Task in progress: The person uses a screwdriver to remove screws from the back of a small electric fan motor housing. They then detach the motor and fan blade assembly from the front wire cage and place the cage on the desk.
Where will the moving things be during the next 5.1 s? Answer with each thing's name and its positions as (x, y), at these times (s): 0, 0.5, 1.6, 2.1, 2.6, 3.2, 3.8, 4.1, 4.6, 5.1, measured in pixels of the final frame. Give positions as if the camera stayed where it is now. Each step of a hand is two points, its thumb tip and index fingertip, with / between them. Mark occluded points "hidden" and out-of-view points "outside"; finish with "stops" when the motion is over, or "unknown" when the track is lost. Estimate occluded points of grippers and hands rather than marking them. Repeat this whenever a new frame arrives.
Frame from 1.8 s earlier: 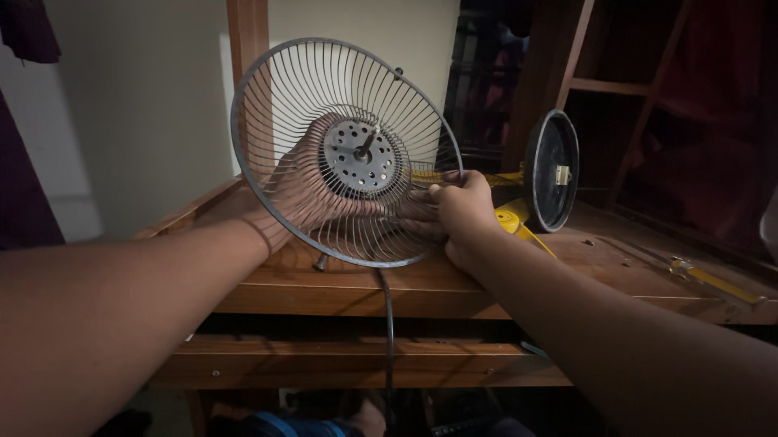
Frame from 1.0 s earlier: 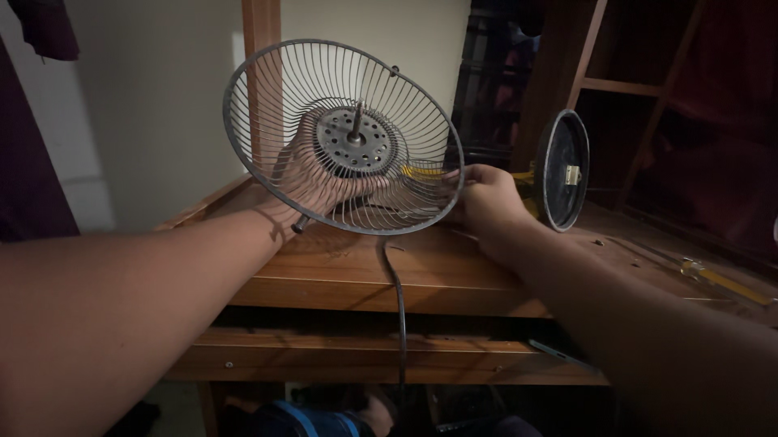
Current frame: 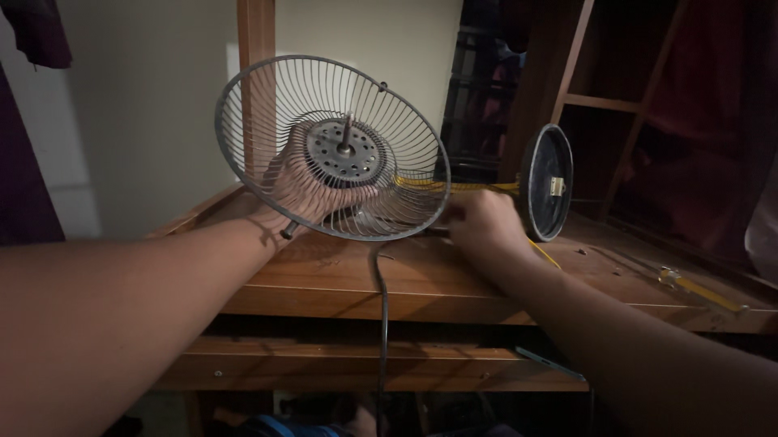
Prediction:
grey wire fan cage with motor: (340, 149) (338, 149) (345, 152) (347, 155) (350, 154) (340, 153) (347, 155) (348, 161) (359, 159) (360, 161)
small metal screw: hidden hidden hidden (463, 231) (377, 185) (368, 176) (358, 164) (346, 156) (351, 148) (355, 148)
left hand: (316, 116)/(358, 129) (316, 115)/(358, 128) (318, 121)/(354, 130) (317, 125)/(359, 134) (329, 191)/(319, 148) (313, 112)/(357, 126) (378, 202)/(370, 166) (376, 195)/(366, 158) (375, 191)/(365, 164) (390, 205)/(374, 164)
right hand: (455, 222)/(443, 217) (464, 234)/(461, 229) (496, 226)/(472, 222) (465, 234)/(466, 234) (377, 188)/(377, 184) (369, 181)/(373, 175) (359, 171)/(365, 166) (351, 158)/(360, 161) (352, 153)/(357, 158) (355, 152)/(361, 159)

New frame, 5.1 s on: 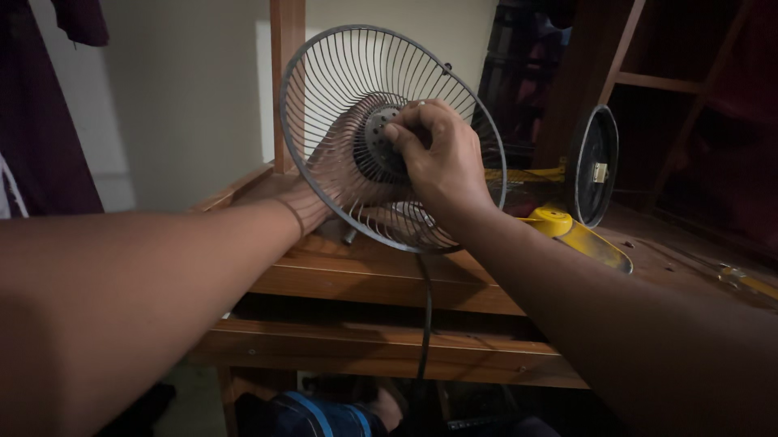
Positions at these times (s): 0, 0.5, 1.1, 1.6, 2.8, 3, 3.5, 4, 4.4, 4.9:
small metal screw: (388, 126) (377, 140) (389, 160) (385, 146) (382, 140) (382, 138) (381, 115) (385, 112) (391, 116) (391, 131)
left hand: (421, 190)/(405, 146) (399, 174)/(372, 139) (410, 185)/(386, 155) (396, 108)/(421, 130) (396, 153)/(391, 145) (385, 154)/(372, 127) (406, 177)/(391, 136) (412, 183)/(385, 128) (426, 178)/(414, 144) (414, 187)/(392, 138)
right hand: (388, 131)/(394, 138) (383, 144)/(389, 149) (390, 163)/(403, 168) (389, 150)/(393, 156) (386, 146)/(393, 147) (390, 143)/(394, 143) (384, 118)/(394, 116) (386, 113)/(401, 111) (396, 121)/(402, 123) (394, 133)/(403, 133)

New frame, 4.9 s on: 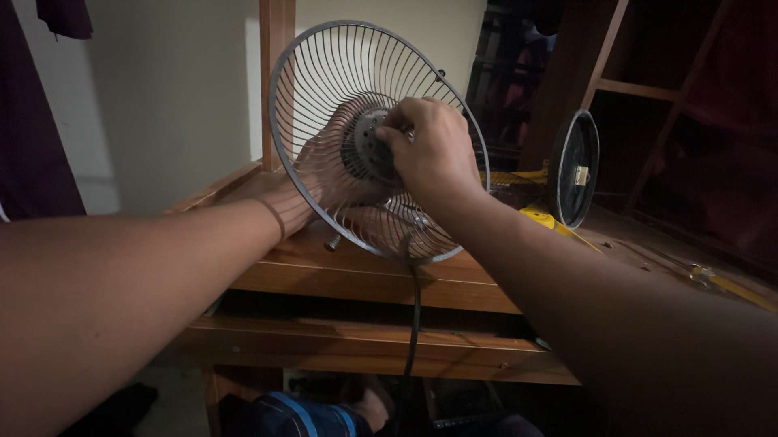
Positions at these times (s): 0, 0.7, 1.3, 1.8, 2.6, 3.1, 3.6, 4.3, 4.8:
small metal screw: (379, 130) (372, 127) (378, 128) (371, 134) (376, 122) (372, 117) (367, 114) (367, 119) (366, 121)
left hand: (402, 186)/(380, 138) (394, 204)/(387, 146) (389, 194)/(372, 152) (389, 204)/(377, 140) (389, 201)/(375, 144) (391, 195)/(374, 144) (379, 174)/(375, 143) (388, 201)/(370, 142) (391, 197)/(372, 151)
right hand: (381, 132)/(391, 132) (376, 133)/(388, 130) (383, 134)/(387, 133) (377, 140)/(378, 135) (386, 127)/(388, 124) (374, 121)/(388, 125) (372, 119)/(388, 115) (374, 123)/(380, 121) (367, 122)/(377, 125)

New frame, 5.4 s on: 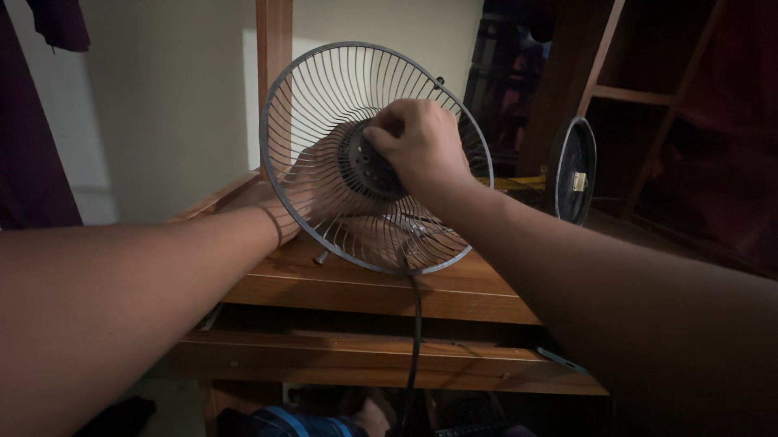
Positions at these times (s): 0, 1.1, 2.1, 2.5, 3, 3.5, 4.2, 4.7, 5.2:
grey wire fan cage with motor: (377, 158) (362, 150) (359, 149) (367, 152) (367, 156) stops
small clear-handled screwdriver: (412, 226) (463, 207) (477, 186) (467, 151) (421, 123) (386, 132) (378, 136) stops
small metal screw: (366, 130) (352, 130) (347, 130) (354, 133) (355, 134) (358, 137) hidden hidden hidden
left hand: (389, 207)/(373, 158) (387, 205)/(371, 146) (387, 207)/(366, 140) (342, 120)/(380, 128) (380, 199)/(357, 162) (375, 198)/(368, 153) (380, 210)/(370, 155) (381, 207)/(371, 153) (383, 186)/(378, 156)
right hand: (372, 134)/(377, 134) (464, 211)/(452, 201) (478, 185)/(488, 182) (468, 153)/(485, 147) (429, 120)/(425, 136) (391, 134)/(388, 125) (407, 138)/(381, 140) (409, 137)/(383, 140) (399, 137)/(383, 131)

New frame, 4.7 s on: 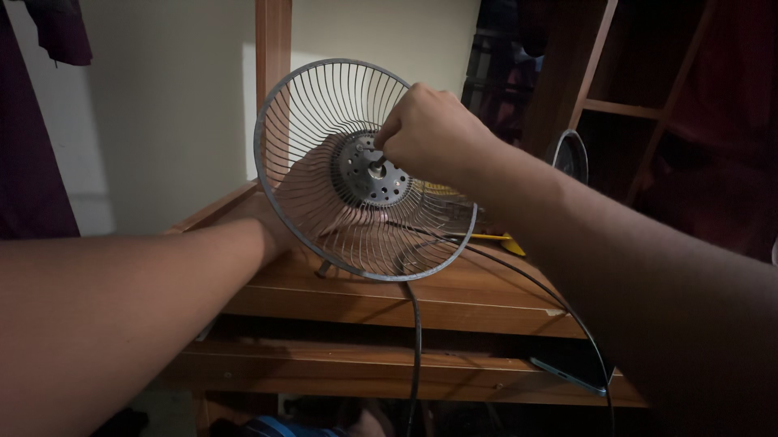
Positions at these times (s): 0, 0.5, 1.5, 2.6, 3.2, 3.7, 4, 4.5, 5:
left hand: (377, 215)/(367, 162) (379, 194)/(375, 165) (344, 137)/(373, 147) (346, 149)/(371, 152) (352, 142)/(378, 149) (352, 156)/(377, 154) (380, 191)/(375, 167) (360, 159)/(378, 160) (341, 138)/(368, 153)
right hand: (405, 147)/(379, 149) (395, 147)/(380, 141) (391, 144)/(384, 133) (398, 141)/(392, 141) (390, 136)/(392, 129) (390, 134)/(394, 136) (387, 133)/(391, 134) (389, 133)/(393, 135) (388, 131)/(394, 126)

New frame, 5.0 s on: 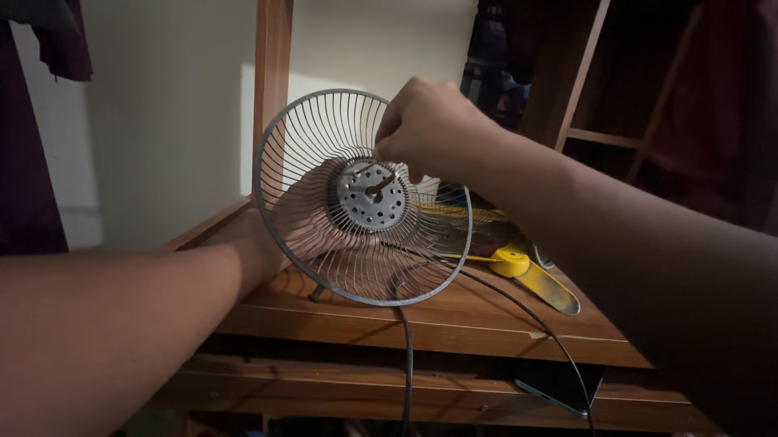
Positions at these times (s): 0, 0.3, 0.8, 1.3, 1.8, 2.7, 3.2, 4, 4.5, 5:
right hand: (385, 155)/(391, 149) (393, 163)/(385, 159) (392, 164)/(387, 164) (384, 168)/(386, 163) (390, 168)/(390, 166) (381, 166)/(374, 156) (377, 163)/(384, 159) (390, 165)/(382, 159) (391, 163)/(384, 161) (379, 159)/(388, 163)

